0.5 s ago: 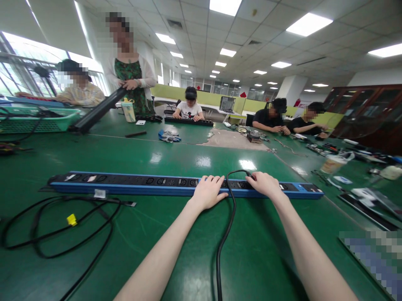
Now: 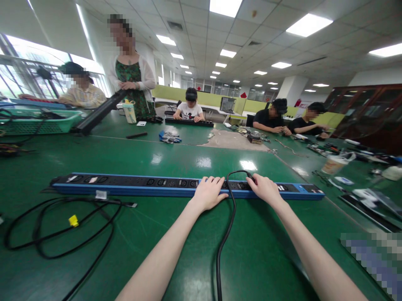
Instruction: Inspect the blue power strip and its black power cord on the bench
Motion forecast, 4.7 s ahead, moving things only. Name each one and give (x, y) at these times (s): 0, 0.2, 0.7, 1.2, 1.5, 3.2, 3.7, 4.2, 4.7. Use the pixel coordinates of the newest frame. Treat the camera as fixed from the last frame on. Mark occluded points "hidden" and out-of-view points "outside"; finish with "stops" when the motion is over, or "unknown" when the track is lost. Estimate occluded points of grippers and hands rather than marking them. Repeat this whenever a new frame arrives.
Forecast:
thick black power cord with plug: (232, 222) (229, 222) (230, 221) (231, 218) (231, 219) hidden (263, 233) stops

